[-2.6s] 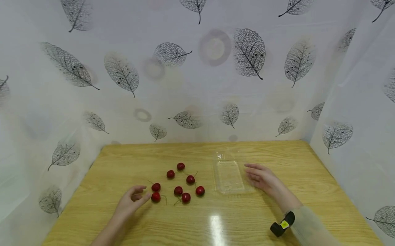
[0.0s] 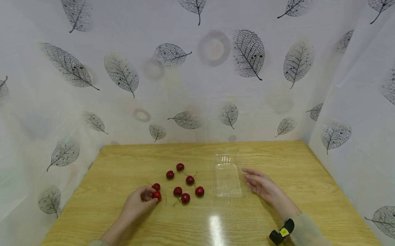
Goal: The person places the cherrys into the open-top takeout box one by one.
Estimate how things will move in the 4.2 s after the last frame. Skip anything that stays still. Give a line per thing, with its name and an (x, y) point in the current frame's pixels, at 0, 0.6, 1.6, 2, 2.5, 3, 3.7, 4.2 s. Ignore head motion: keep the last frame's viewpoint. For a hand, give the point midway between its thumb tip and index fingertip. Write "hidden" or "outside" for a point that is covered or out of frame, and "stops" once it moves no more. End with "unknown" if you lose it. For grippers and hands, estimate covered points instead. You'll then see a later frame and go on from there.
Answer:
red cherry: (157, 196) (164, 189) (204, 175) (219, 173) (224, 178) (222, 174) (219, 168) (219, 168)
left hand: (155, 197) (163, 190) (204, 176) (219, 173) (224, 179) (224, 178) (213, 170) (191, 165)

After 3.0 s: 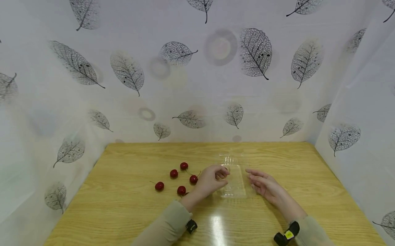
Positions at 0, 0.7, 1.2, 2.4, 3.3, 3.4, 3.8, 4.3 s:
red cherry: (159, 187) (159, 187) (159, 187) (159, 187) (159, 185) (159, 185) (160, 185) (165, 177)
left hand: (228, 179) (218, 170) (195, 164) (157, 173) (161, 185) (162, 185) (162, 185) (167, 178)

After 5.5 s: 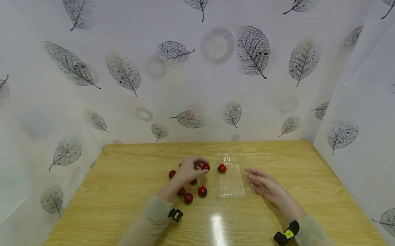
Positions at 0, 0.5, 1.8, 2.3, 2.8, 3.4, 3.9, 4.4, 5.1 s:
red cherry: (206, 167) (226, 172) hidden (232, 190) stops
left hand: (208, 168) (229, 173) (238, 188) (237, 182) (226, 172) (201, 162) (184, 162) (178, 165) (174, 168)

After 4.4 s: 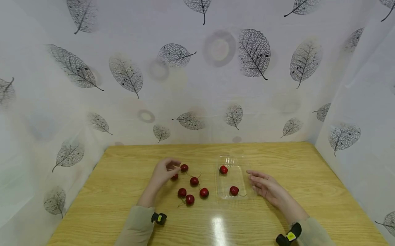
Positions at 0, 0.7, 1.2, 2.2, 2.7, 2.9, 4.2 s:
red cherry: (175, 177) (175, 177) (174, 175) (177, 173) (185, 165) (189, 164) (224, 170)
left hand: (179, 167) (175, 169) (176, 174) (178, 172) (186, 164) (191, 164) (227, 171)

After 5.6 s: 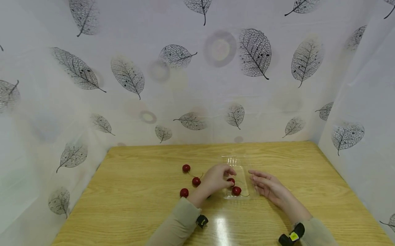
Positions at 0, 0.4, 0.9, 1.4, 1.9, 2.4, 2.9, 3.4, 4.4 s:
left hand: (234, 181) (234, 179) (231, 173) (222, 167) (210, 162) (196, 158) (187, 160) (185, 165) (186, 169)

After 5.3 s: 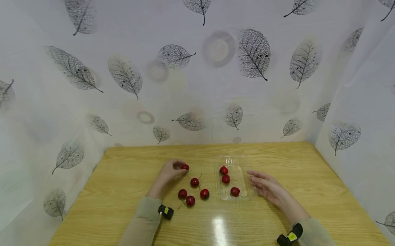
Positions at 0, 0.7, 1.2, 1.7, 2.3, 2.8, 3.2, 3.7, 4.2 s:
red cherry: (185, 168) (195, 164) (205, 164) (218, 168) (232, 175) (236, 180) (237, 182) (237, 183) (238, 180)
left hand: (185, 169) (195, 164) (206, 164) (219, 168) (233, 175) (237, 181) stops

